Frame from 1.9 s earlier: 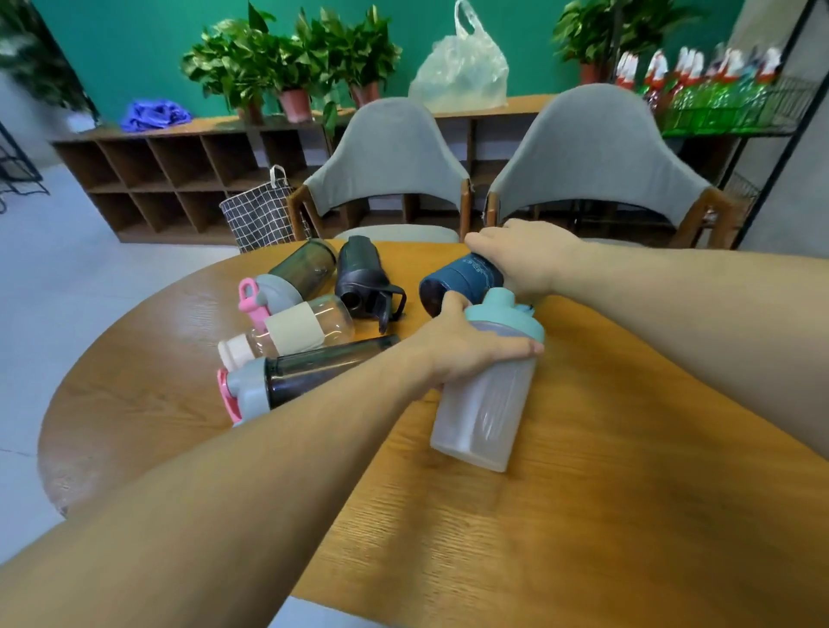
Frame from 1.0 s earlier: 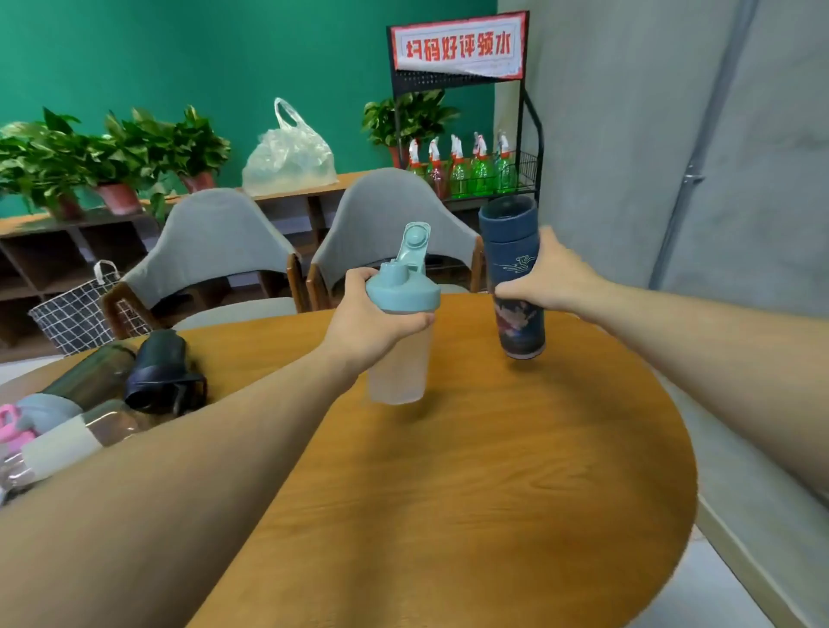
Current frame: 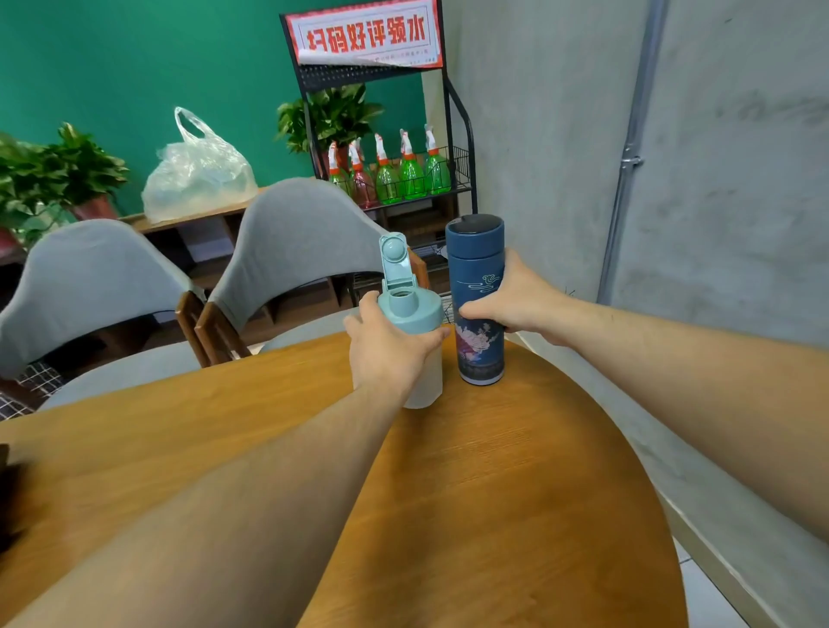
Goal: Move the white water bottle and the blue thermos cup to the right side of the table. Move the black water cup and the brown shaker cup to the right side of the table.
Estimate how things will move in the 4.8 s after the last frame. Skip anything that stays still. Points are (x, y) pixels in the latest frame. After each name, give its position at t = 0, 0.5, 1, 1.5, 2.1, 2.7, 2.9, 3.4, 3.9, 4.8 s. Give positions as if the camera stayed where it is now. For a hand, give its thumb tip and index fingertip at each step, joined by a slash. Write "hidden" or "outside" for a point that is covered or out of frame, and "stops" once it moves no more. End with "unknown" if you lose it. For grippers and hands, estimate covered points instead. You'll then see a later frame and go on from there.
white shaker bottle with teal lid: (416, 350) (410, 350) (410, 350) (410, 350) (392, 329) stops
black water cup with flip cap: (6, 499) (6, 499) (6, 499) (6, 499) (6, 499) (6, 499) (6, 499) (6, 499) (6, 499) (14, 484)
left hand: (449, 324)/(380, 287) (450, 316)/(367, 285) (438, 300)/(381, 261) (442, 305)/(400, 285) (375, 314)/(343, 285) outside outside outside outside outside
right hand: (454, 315)/(477, 263) (445, 300)/(479, 241) (446, 277)/(468, 210) (447, 277)/(472, 209) (387, 287)/(404, 204) outside outside outside outside outside

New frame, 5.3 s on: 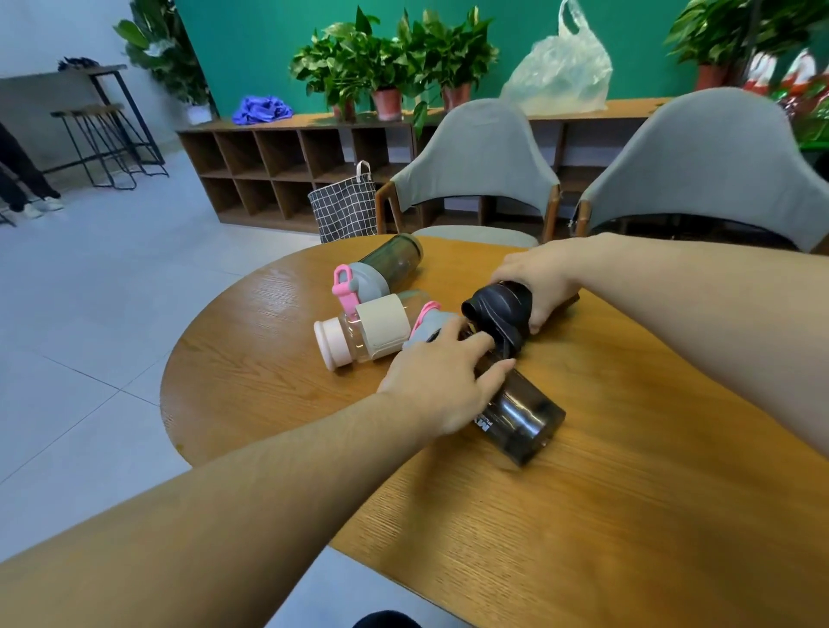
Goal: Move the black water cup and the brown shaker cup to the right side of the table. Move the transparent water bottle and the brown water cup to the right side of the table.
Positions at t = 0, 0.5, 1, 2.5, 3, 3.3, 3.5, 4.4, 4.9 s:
black water cup with flip cap: (516, 308) (580, 346) (713, 346) outside outside outside outside outside outside
brown MyProtein shaker with grey and pink lid: (490, 391) (485, 391) (563, 382) outside outside outside outside outside outside
left hand: (510, 358)/(493, 339) (506, 346)/(424, 310) (588, 353)/(488, 280) outside outside outside outside outside (660, 315)/(637, 283)
right hand: (527, 335)/(496, 297) (580, 382)/(543, 313) (677, 370)/(700, 289) outside outside outside outside outside outside/(806, 235)

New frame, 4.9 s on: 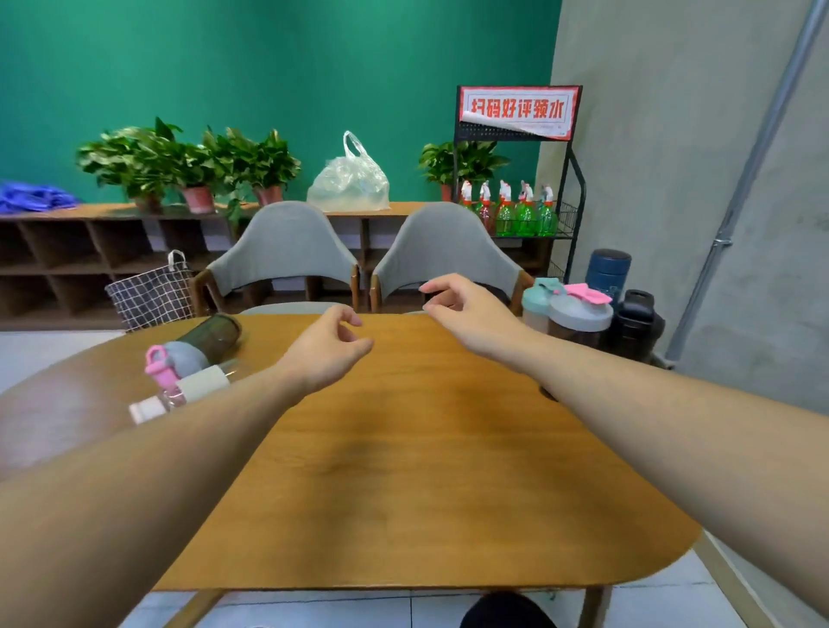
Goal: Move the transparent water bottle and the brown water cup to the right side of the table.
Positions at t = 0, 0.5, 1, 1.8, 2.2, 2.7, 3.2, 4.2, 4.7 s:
transparent bottle with pale sleeve: (192, 390) (219, 402) (238, 411) (246, 400) (273, 378) (359, 359) (486, 368) (554, 400) (548, 400)
brown cup with grey lid and pink loop: (196, 347) (196, 347) (196, 347) (221, 345) (280, 306) (414, 307) (587, 351) (643, 382) (640, 382)
left hand: (375, 335)/(364, 320) (199, 413)/(184, 364) (172, 434)/(171, 384) (174, 394)/(172, 354) (236, 348)/(230, 314) (361, 319)/(353, 287) (551, 340)/(537, 302) (651, 382)/(627, 332) (629, 380)/(629, 338)
right hand: (428, 302)/(420, 286) (275, 338)/(260, 321) (232, 353)/(192, 329) (208, 373)/(185, 339) (254, 328)/(263, 282) (388, 309)/(420, 272) (583, 353)/(612, 310) (649, 384)/(681, 350) (644, 384)/(683, 352)

